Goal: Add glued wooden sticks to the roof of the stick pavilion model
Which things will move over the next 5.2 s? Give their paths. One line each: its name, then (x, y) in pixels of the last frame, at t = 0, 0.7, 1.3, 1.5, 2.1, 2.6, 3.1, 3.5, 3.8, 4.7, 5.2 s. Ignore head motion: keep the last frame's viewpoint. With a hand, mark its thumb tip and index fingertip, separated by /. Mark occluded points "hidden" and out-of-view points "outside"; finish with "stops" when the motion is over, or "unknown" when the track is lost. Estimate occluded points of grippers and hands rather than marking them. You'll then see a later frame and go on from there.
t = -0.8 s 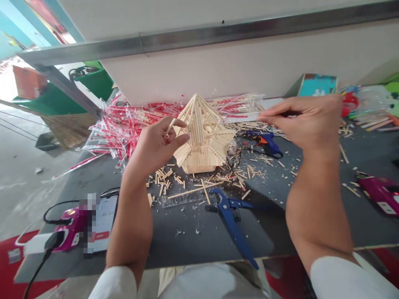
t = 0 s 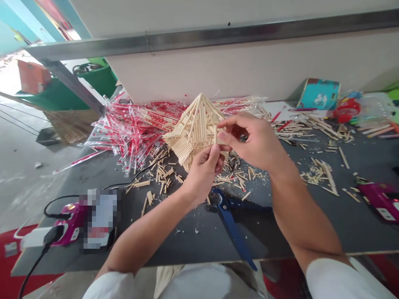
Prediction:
short wooden stick: (216, 137) (211, 133) (208, 131) stops
left hand: (225, 143)/(230, 155) (218, 143)/(218, 146) (216, 139)/(217, 142) (217, 138)/(217, 144) (213, 138)/(218, 144) (211, 142)/(218, 144) (210, 141)/(217, 144) (210, 139)/(216, 143) (210, 141)/(216, 142) (211, 140)/(213, 143) (211, 141)/(213, 142)
right hand: (220, 135)/(219, 129) (212, 131)/(213, 133) (213, 121)/(218, 118) (210, 128)/(214, 122) (202, 125)/(218, 118) (204, 124)/(218, 115) (204, 124)/(218, 115) (201, 119)/(218, 114) stops

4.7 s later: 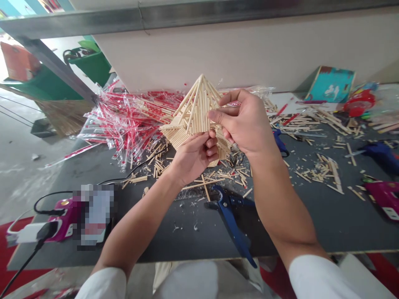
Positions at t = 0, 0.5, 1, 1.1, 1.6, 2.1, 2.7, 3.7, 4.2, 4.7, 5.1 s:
short wooden stick: (209, 122) (209, 122) (209, 122) (209, 122) (209, 122) (211, 145) (213, 185) (210, 186) (210, 187) (209, 184) (205, 182)
left hand: (213, 134)/(215, 137) (213, 134)/(215, 136) (212, 134)/(215, 137) (212, 134)/(215, 137) (213, 135)/(214, 138) (212, 153)/(213, 159) (211, 189)/(210, 195) (209, 187)/(207, 194) (209, 188)/(205, 195) (203, 180)/(207, 183) (208, 186)/(213, 181)
right hand: (202, 109)/(220, 104) (203, 109)/(221, 105) (207, 106)/(222, 105) (208, 107)/(221, 105) (208, 111)/(220, 108) (247, 125)/(250, 126) (213, 192)/(215, 189) (210, 192)/(212, 190) (211, 191)/(212, 191) (213, 192)/(214, 188) (218, 191)/(218, 185)

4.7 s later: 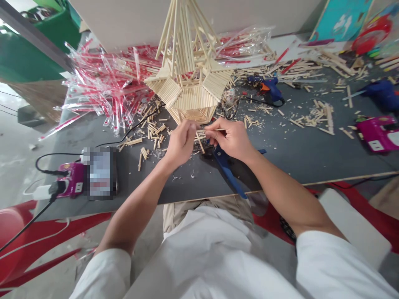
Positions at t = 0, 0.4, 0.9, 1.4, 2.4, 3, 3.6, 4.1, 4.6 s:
blue cutting pliers: (227, 169) (227, 169) (227, 169) (227, 169) (235, 151) (224, 145) (222, 145) (221, 145) (219, 143)
left hand: (194, 125)/(199, 131) (199, 128)/(205, 126) (205, 134)/(206, 138) (193, 129)/(200, 127) (198, 132)/(201, 132) (201, 135)/(204, 131) stops
right hand: (205, 134)/(206, 133) (208, 130)/(210, 127) (209, 130)/(212, 129) (226, 148)/(232, 128) (232, 161)/(239, 146) (226, 153)/(223, 159) (222, 154)/(219, 157) (222, 155)/(217, 150) (218, 154)/(221, 162)

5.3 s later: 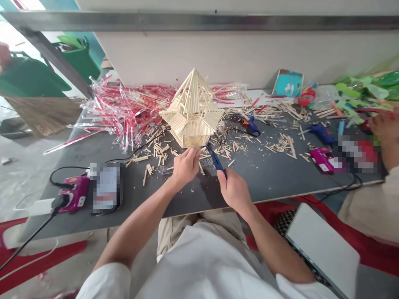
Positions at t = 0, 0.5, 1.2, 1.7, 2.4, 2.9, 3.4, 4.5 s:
short wooden stick: (201, 149) (200, 148) (215, 162) (209, 147) (186, 83) (170, 82) (171, 80) (186, 92)
blue cutting pliers: (216, 160) (226, 172) (223, 175) stops
blue glue gun with orange trigger: (250, 125) (250, 125) (250, 125) (250, 125) (250, 125) (251, 121) hidden (237, 77)
left hand: (199, 153)/(201, 153) (201, 154)/(200, 142) (213, 168)/(217, 155) (211, 162)/(209, 133) (187, 101)/(191, 68) (173, 100)/(170, 67) (176, 99)/(173, 64) (189, 109)/(188, 79)
right hand: (219, 172)/(222, 180) (224, 181)/(234, 173) (220, 165)/(217, 165) (208, 142)/(210, 145) (242, 113)/(250, 117) (247, 126)/(251, 125) unknown

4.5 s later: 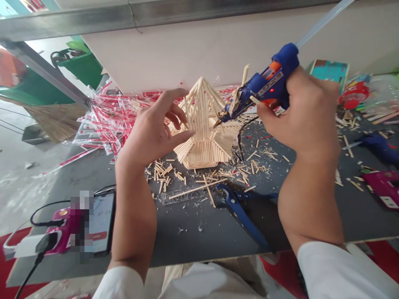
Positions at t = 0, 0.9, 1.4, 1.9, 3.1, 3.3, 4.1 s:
blue glue gun with orange trigger: (267, 83) (261, 85) (263, 86) (260, 89) (267, 77) (271, 73) (277, 65)
right hand: (260, 106)/(262, 67) (258, 106)/(257, 71) (261, 106)/(258, 70) (257, 108)/(255, 81) (260, 97)/(262, 65) (260, 96)/(265, 63) (259, 90)/(268, 62)

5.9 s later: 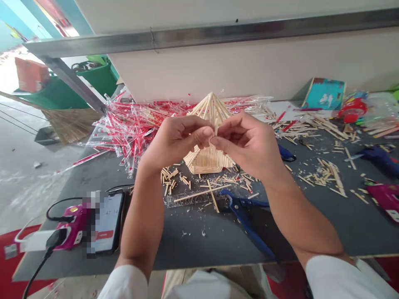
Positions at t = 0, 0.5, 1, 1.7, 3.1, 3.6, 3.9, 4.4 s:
left hand: (216, 136)/(215, 132) (215, 133)/(214, 139) (209, 123)/(209, 121) (197, 122)/(195, 123) (203, 133)/(207, 114) stops
right hand: (209, 146)/(220, 135) (212, 156)/(212, 119) (222, 146)/(218, 117) (219, 145)/(213, 111) (221, 143)/(212, 115) (221, 143)/(210, 115) (221, 142)/(210, 115) (222, 136)/(220, 114)

